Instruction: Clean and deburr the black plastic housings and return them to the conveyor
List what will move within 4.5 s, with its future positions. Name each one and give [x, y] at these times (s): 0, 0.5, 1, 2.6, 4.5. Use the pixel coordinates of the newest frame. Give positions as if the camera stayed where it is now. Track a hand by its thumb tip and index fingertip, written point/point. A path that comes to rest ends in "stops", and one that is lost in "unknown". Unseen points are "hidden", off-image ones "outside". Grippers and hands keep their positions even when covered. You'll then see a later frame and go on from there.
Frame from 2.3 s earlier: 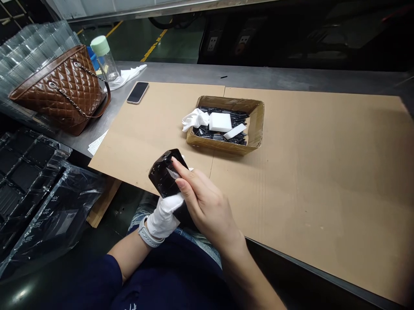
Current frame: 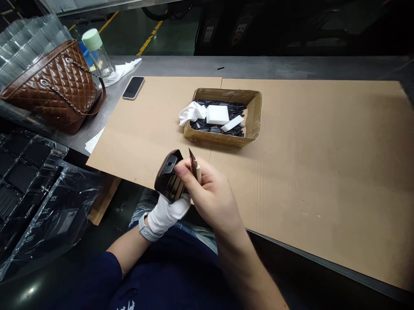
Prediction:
black ribbed plastic housing: hidden [153, 168] [156, 156] [151, 160] [146, 166]
utility knife: [197, 170] [220, 159] [204, 158] stops
crumpled white cloth: [192, 113] [192, 113] [184, 112] [140, 142] [189, 121]
right hand: [175, 166]/[176, 177] [207, 161]/[209, 161] [192, 112]/[196, 110] [144, 140]/[146, 142] [210, 109]/[216, 106]

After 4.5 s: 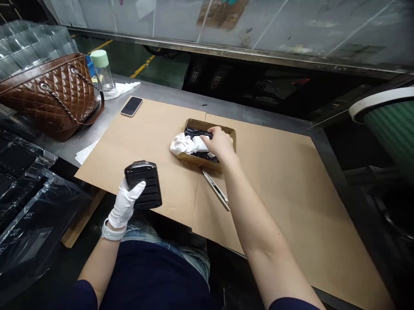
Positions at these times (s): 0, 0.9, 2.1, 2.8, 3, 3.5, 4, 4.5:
black ribbed plastic housing: [144, 184] [149, 186] hidden [166, 183] [167, 182] [171, 183] [165, 182] [161, 186]
white sponge block: [201, 143] [180, 165] [172, 167] [175, 171] [180, 171] [187, 169] [180, 170] [171, 177]
left hand: [144, 182]/[141, 170] [154, 187]/[156, 182] unknown
right hand: [199, 137]/[203, 135] [170, 174]/[171, 169] [163, 174]/[164, 171] [168, 172]/[169, 171] [168, 178]/[169, 175] [181, 168]/[181, 167] [168, 184]/[165, 182] [167, 178]/[165, 177]

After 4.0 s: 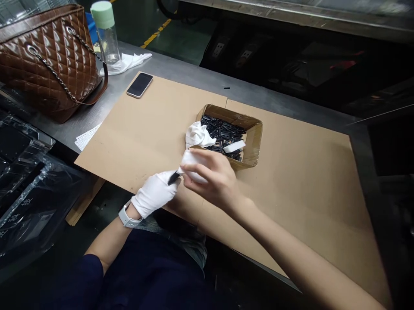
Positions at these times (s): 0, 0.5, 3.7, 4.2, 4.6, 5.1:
black ribbed plastic housing: [174, 177] [170, 182] [164, 164] [116, 195] [91, 213] [100, 201]
white sponge block: [193, 165] [181, 172] [222, 144] stops
orange air blow gun: hidden hidden hidden hidden [137, 254] [142, 223]
left hand: [176, 179]/[180, 185] [175, 179]/[178, 185] [157, 163]/[165, 157] unknown

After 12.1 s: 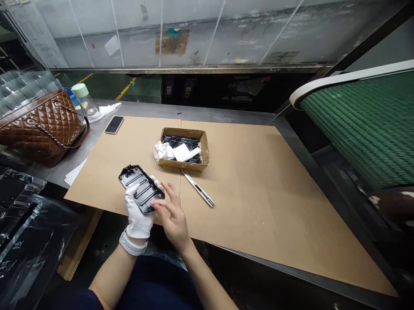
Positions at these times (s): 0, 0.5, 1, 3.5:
black ribbed plastic housing: [142, 189] [132, 184] [138, 190] hidden
utility knife: [199, 189] [194, 184] [178, 190] hidden
left hand: [137, 183]/[144, 176] [120, 175]/[136, 168] [129, 184]/[143, 174] unknown
right hand: [155, 211]/[148, 210] [193, 177]/[197, 170] [174, 199]/[173, 178] [151, 193]/[145, 175]

